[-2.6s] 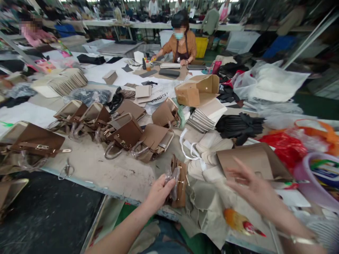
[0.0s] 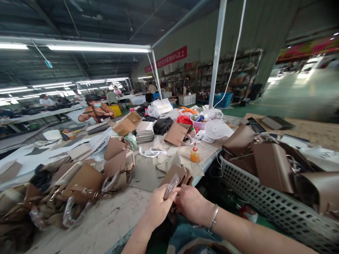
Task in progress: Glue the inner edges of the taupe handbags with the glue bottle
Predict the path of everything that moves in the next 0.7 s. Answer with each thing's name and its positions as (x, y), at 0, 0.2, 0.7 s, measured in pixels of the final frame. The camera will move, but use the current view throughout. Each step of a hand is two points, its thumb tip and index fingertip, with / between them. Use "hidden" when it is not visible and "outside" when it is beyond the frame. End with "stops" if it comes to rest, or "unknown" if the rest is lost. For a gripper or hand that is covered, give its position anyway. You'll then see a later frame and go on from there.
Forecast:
taupe handbag with plastic-wrapped handles: (175, 183) (176, 188) (177, 199)
left hand: (174, 191)/(178, 192) (174, 192)/(179, 193) (162, 185)/(160, 191)
right hand: (179, 208)/(178, 206) (189, 188)/(190, 189) (191, 205)/(182, 173)

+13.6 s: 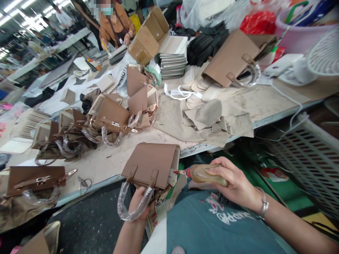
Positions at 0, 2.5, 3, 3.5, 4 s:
taupe handbag with plastic-wrapped handles: (151, 169) (152, 153) (158, 144) (164, 135) (161, 138)
amber glue bottle with red nozzle: (206, 174) (244, 122) (245, 108) (246, 104) (246, 104)
left hand: (153, 188)/(151, 190) (155, 170)/(153, 168) unknown
right hand: (213, 179)/(207, 172) (235, 126)/(233, 122) (236, 115)/(250, 108) (188, 151)/(186, 153) (180, 148)/(180, 147)

